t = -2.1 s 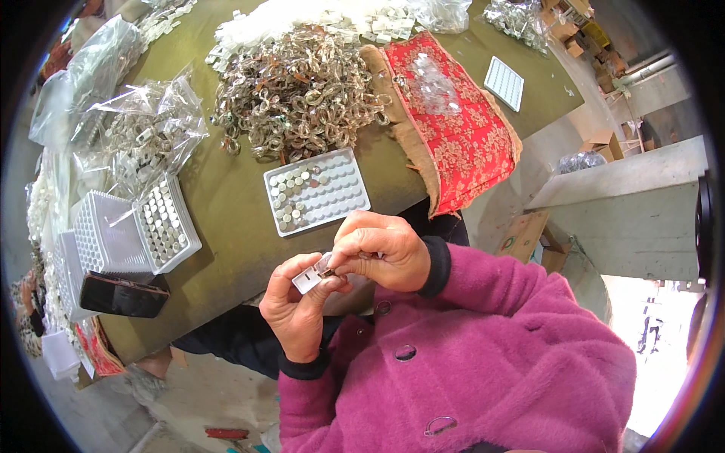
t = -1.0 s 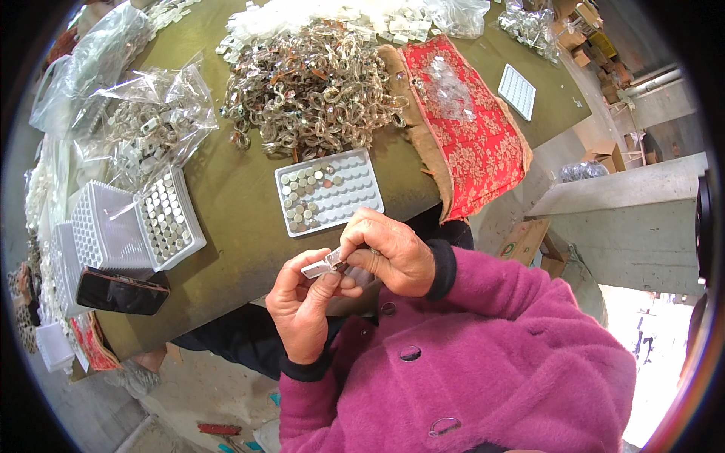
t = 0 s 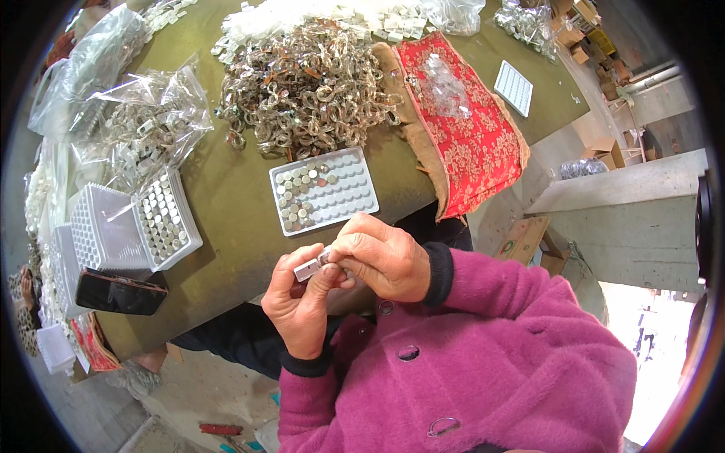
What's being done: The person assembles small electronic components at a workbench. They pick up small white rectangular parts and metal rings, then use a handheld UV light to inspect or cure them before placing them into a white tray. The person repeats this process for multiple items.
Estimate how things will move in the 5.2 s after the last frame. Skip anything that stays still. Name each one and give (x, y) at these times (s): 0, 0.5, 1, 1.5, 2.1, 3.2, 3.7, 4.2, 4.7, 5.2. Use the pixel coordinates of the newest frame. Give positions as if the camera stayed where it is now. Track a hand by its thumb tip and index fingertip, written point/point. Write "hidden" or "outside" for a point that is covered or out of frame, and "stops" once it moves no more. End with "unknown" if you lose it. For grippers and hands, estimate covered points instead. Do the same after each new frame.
small white plastic battery case: (314, 265) (313, 264) (321, 268) (318, 265) (304, 269) (302, 252) (310, 251) (292, 261) (304, 258) (324, 261)
coiled LED wire string: (356, 257) (366, 254) (366, 257) (358, 241) (341, 247) (338, 256) (351, 275) (331, 274) (314, 241) (351, 269)
left hand: (330, 266)/(318, 246) (324, 266)/(311, 243) (331, 266)/(314, 249) (323, 269)/(321, 246) (312, 273)/(305, 254) (316, 263)/(309, 239) (331, 271)/(319, 246) (298, 273)/(299, 251) (324, 268)/(304, 247) (335, 273)/(328, 255)
right hand: (342, 262)/(339, 253) (350, 255)/(349, 249) (353, 257)/(352, 248) (349, 255)/(355, 261) (340, 183)/(344, 176) (334, 191)/(330, 184) (340, 267)/(326, 258) (323, 213)/(320, 207) (326, 262)/(329, 267) (345, 253)/(351, 268)

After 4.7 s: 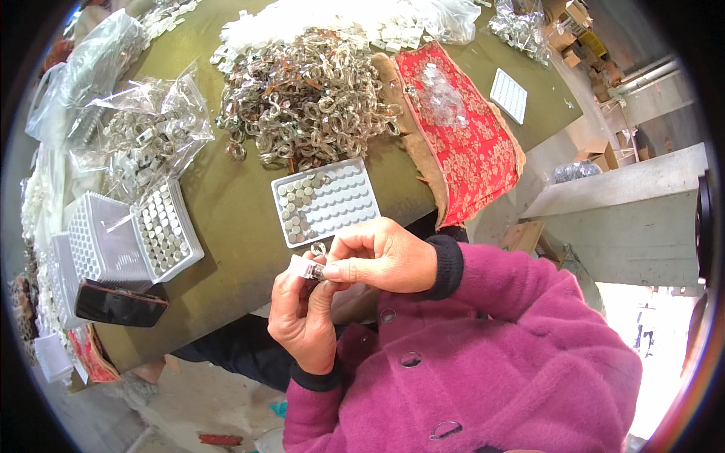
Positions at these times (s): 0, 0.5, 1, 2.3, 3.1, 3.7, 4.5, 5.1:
small white plastic battery case: (307, 268) (328, 271) (343, 290) (355, 281) (359, 245) (391, 232) (430, 203) (424, 203)
coiled LED wire string: (317, 251) (354, 279) (380, 276) hidden (384, 243) (411, 246) (435, 228) (423, 232)
left hand: (327, 279)/(307, 258) (339, 283)/(331, 266) (362, 296)/(349, 276) (352, 289)/(345, 271) (364, 254)/(347, 234) (390, 243)/(375, 222) (425, 207)/(417, 186) (419, 202)/(413, 190)
right hand: (330, 273)/(332, 277) (349, 263)/(355, 278) (402, 247)/(396, 254) (369, 278)/(375, 285) (417, 185)/(384, 215) (438, 202)/(418, 182) (446, 182)/(440, 168) (458, 184)/(457, 175)

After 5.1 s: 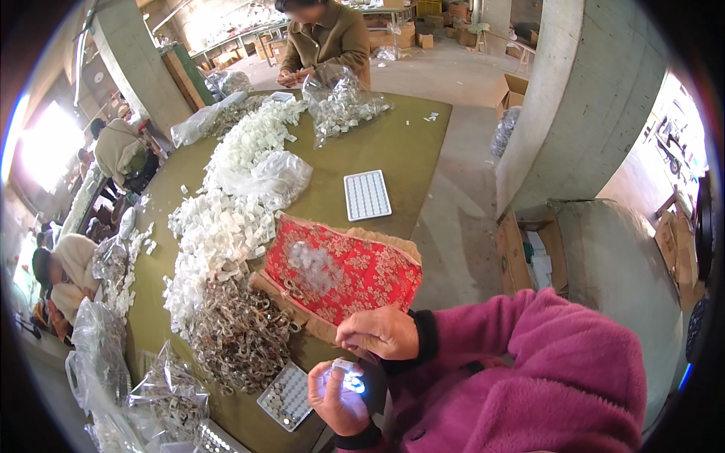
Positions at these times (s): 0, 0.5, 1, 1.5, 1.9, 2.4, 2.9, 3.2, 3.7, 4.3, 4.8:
small white plastic battery case: (342, 366) (340, 386) (339, 388) (342, 391) (340, 392) (323, 407) (303, 436) (306, 436) (253, 442) hidden hidden
coiled LED wire string: (353, 384) (350, 407) (347, 407) (346, 413) (343, 413) (337, 428) (331, 442) (313, 443) (282, 442) hidden hidden
left hand: (336, 369)/(330, 363) (331, 394)/(327, 380) (329, 395)/(327, 381) (331, 396)/(330, 385) (329, 397)/(330, 386) (328, 414)/(310, 403) (302, 445)/(291, 432) (307, 443)/(292, 434) outside/(234, 442) (235, 393)/(227, 391) (261, 424)/(257, 416)
right hand: (349, 343)/(343, 339) (348, 377)/(344, 371) (344, 383)/(344, 377) (347, 384)/(346, 380) (347, 384)/(347, 384) (342, 412)/(320, 390) (325, 432)/(324, 431) (319, 439)/(318, 433) (310, 420)/(301, 416) (319, 381)/(316, 381) (304, 397)/(291, 391)

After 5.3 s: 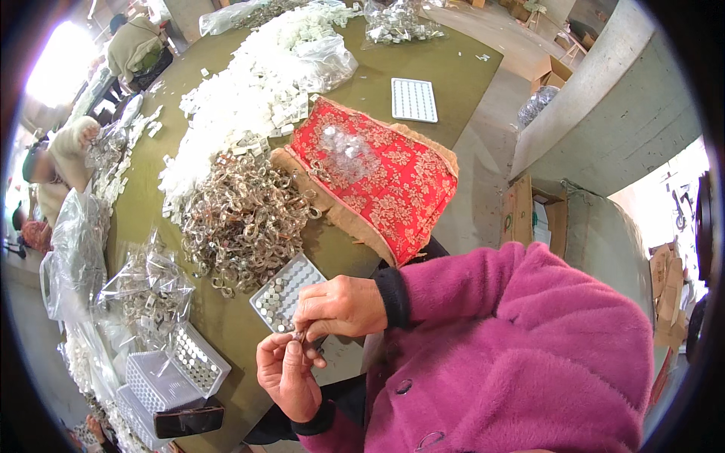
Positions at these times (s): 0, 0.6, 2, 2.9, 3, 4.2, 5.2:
small white plastic battery case: hidden hidden hidden (257, 304) (268, 314) (313, 362) (314, 360)
coiled LED wire string: (310, 343) (353, 303) (363, 213) (363, 216) (361, 225) (329, 355) (327, 333)
left hand: (292, 343)/(287, 334) (350, 328)/(332, 324) (338, 217)/(337, 204) (274, 290)/(262, 280) (285, 305)/(277, 295) (324, 360)/(307, 347) (315, 364)/(311, 349)
right hand: (312, 337)/(307, 329) (356, 316)/(349, 311) (374, 219)/(368, 205) (369, 218)/(368, 211) (369, 225)/(368, 218) (335, 349)/(325, 345) (327, 343)/(334, 341)

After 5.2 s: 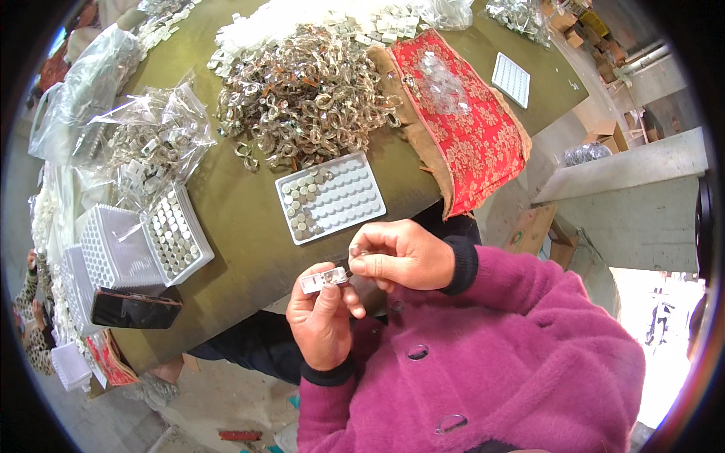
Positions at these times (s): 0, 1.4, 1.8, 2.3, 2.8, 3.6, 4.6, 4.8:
small white plastic battery case: (324, 280) (293, 274) (309, 267) (322, 260) (321, 262) (324, 259) (340, 262) (344, 260)
coiled LED wire string: (357, 251) (333, 267) (341, 271) (351, 270) (359, 264) hidden (377, 260) (392, 256)
left hand: (326, 285)/(325, 266) (308, 279)/(300, 262) (324, 277)/(318, 254) (341, 271)/(326, 250) (327, 272)/(325, 248) (343, 272)/(331, 249) (356, 265)/(348, 252) (358, 265)/(345, 241)
right hand: (355, 263)/(359, 265) (317, 239)/(309, 228) (329, 263)/(324, 254) (345, 259)/(343, 264) (367, 239)/(348, 235) (356, 265)/(359, 268) (376, 233)/(371, 231) (365, 256)/(365, 275)

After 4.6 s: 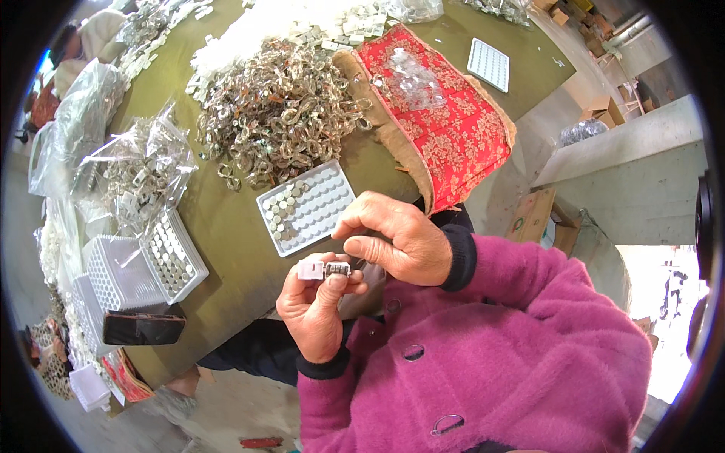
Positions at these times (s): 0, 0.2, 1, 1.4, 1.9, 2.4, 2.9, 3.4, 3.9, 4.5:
small white plastic battery case: (323, 270) (325, 268) (380, 222) (405, 195) (403, 182) (401, 181) (369, 196) (353, 215) (349, 222) (318, 231)
coiled LED wire string: (358, 265) (372, 259) (429, 236) (431, 211) (433, 185) (437, 200) (379, 227) (355, 252) (344, 271) (331, 280)
left hand: (338, 271)/(330, 259) (341, 271)/(326, 249) (376, 236)/(366, 215) (408, 208)/(400, 188) (401, 192)/(397, 180) (401, 190)/(381, 172) (358, 201)/(351, 184) (338, 221)/(334, 201) (333, 233)/(334, 211) (308, 239)/(306, 212)
right hand: (349, 240)/(347, 238) (342, 263)/(347, 280) (392, 219)/(394, 235) (410, 199)/(419, 212) (412, 117)/(414, 114) (412, 129)/(406, 121) (387, 176)/(378, 165) (372, 192)/(375, 183) (359, 218)/(360, 210) (351, 222)/(342, 210)

